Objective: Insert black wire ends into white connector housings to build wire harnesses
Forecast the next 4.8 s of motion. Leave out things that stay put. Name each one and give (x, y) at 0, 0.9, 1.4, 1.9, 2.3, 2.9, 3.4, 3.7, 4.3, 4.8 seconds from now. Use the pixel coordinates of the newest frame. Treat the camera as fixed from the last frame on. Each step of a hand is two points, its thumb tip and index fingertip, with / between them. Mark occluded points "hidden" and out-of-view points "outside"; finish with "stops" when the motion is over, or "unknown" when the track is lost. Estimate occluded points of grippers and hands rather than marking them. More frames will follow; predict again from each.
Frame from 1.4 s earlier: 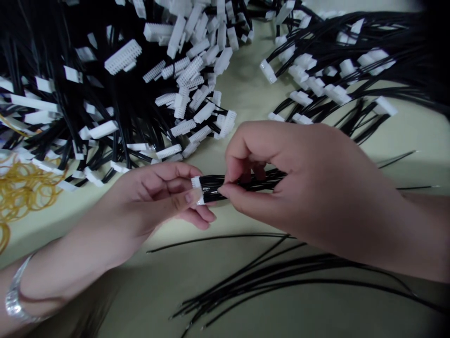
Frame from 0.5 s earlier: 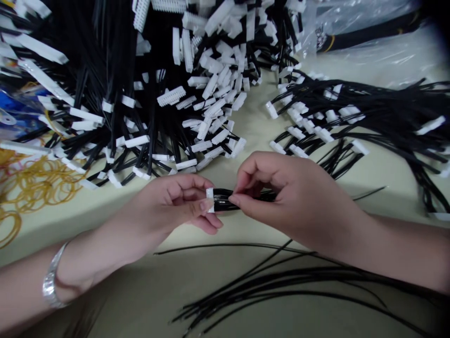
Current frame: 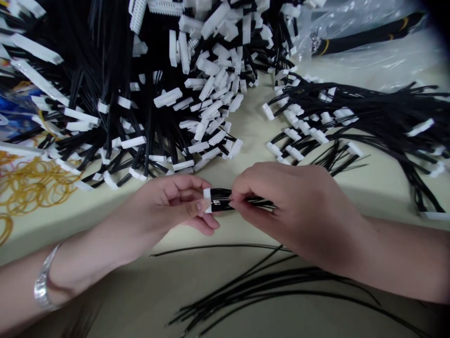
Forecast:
right hand: (245, 196)/(240, 206) (244, 192)/(236, 198) (245, 194)/(237, 194) (243, 194)/(238, 189) (235, 195)/(244, 189) (242, 195)/(247, 195) (237, 196)/(237, 189) (241, 195)/(233, 191) (243, 192)/(231, 193) (248, 194)/(246, 202)

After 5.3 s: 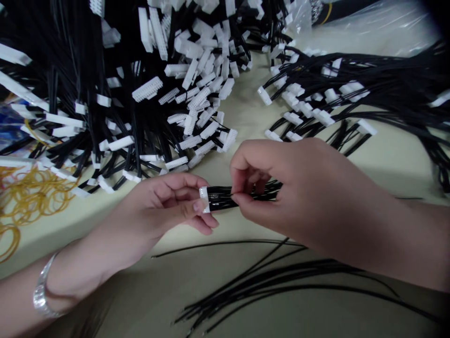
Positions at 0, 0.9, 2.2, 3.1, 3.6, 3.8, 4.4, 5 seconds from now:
black wire harness with white connectors: (224, 197) (223, 199) (214, 197) (212, 198) (218, 208) (216, 207) (216, 204) (224, 201)
left hand: (212, 200)/(212, 195) (210, 203)/(212, 192) (214, 204)/(212, 190) (211, 200)/(210, 194) (209, 210)/(215, 202) (207, 206)/(213, 199) (205, 204)/(211, 198) (204, 203)/(216, 195)
right hand: (248, 191)/(244, 195) (241, 194)/(239, 198) (228, 173)/(224, 205) (219, 194)/(223, 199) (222, 192)/(220, 198) (222, 190)/(223, 199) (228, 201)/(222, 198) (241, 182)/(220, 191)

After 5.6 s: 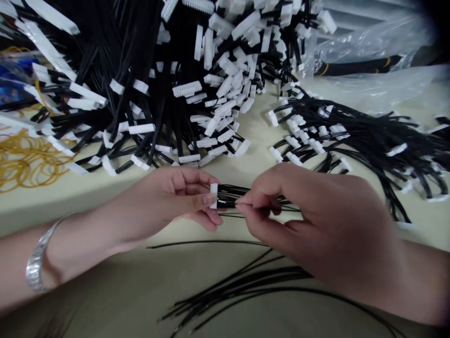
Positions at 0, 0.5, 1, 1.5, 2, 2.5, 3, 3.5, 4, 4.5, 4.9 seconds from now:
right hand: (256, 202)/(258, 211) (246, 196)/(252, 205) (249, 200)/(240, 203) (247, 195)/(248, 203) (249, 187)/(243, 197) (241, 196)/(240, 200) (244, 194)/(242, 202) (241, 195)/(235, 203) (253, 195)/(248, 207) (241, 193)/(237, 199) (237, 200)/(230, 204)

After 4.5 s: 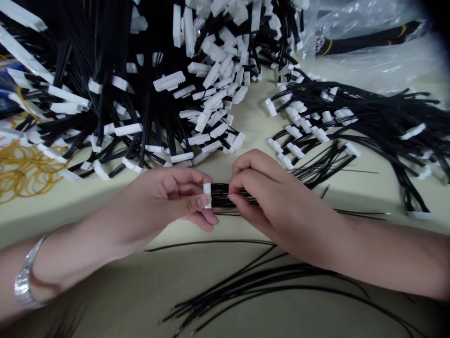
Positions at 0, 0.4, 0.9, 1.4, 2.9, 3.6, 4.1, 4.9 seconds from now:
black wire harness with white connectors: (224, 195) (219, 197) (227, 184) (226, 186) (220, 187) (275, 193) (228, 185) (224, 185)
single black wire: (255, 241) (255, 241) (255, 241) (255, 241) (255, 241) (163, 254) (374, 188) (257, 187)
left hand: (219, 198)/(217, 194) (217, 202)/(217, 200) (213, 189)/(211, 184) (216, 191)/(216, 184) (209, 191)/(214, 186) (204, 191)/(203, 187) (209, 191)/(209, 179) (212, 189)/(214, 180)
right hand: (235, 192)/(234, 198) (232, 199)/(226, 204) (235, 210)/(234, 215) (242, 199)/(240, 210) (229, 192)/(232, 201) (176, 250)/(179, 257) (251, 177)/(250, 188) (237, 179)/(242, 192)

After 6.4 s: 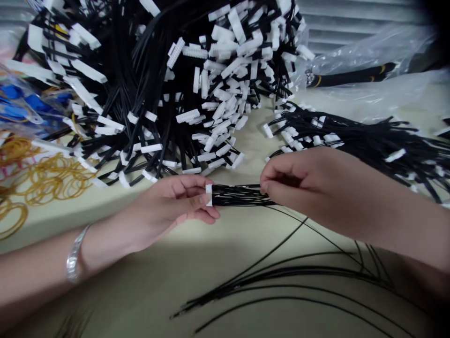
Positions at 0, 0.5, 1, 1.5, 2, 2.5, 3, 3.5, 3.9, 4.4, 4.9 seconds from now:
black wire harness with white connectors: (250, 195) (245, 196) (241, 197) (234, 198) (229, 198) stops
small bunch of black wires: (285, 182) (281, 183) (276, 183) (264, 189) (259, 188) (255, 193) (249, 186) (258, 189) (257, 193) (252, 197) (251, 185)
right hand: (269, 186)/(281, 202) (265, 187)/(282, 205) (261, 190)/(276, 208) (248, 190)/(259, 203) (240, 191)/(251, 199) (238, 188)/(237, 192) (232, 186)/(227, 186) (242, 190)/(246, 200) (241, 191)/(247, 203) (237, 199)/(240, 211) (239, 190)/(226, 194)

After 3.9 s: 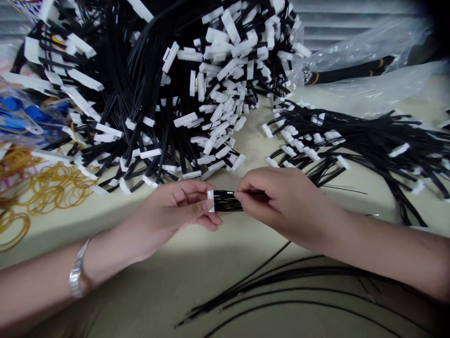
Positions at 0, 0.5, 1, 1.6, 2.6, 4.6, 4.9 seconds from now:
black wire harness with white connectors: (229, 201) (227, 204) (229, 202) (227, 201) (238, 207) hidden hidden
small bunch of black wires: (259, 195) (254, 200) (252, 187) (256, 194) hidden hidden hidden
partly wired harness with white connectors: hidden hidden hidden hidden hidden (255, 217) (270, 222)
left hand: (219, 202)/(221, 197) (218, 207)/(218, 203) (218, 202)/(219, 197) (217, 203)/(219, 199) (220, 210)/(221, 197) (220, 227)/(230, 222) (217, 216)/(222, 220)
right hand: (242, 194)/(249, 206) (238, 201)/(242, 214) (240, 193)/(227, 197) (240, 193)/(239, 195) (242, 218)/(243, 194) (250, 226)/(228, 207) (231, 318)/(220, 287)

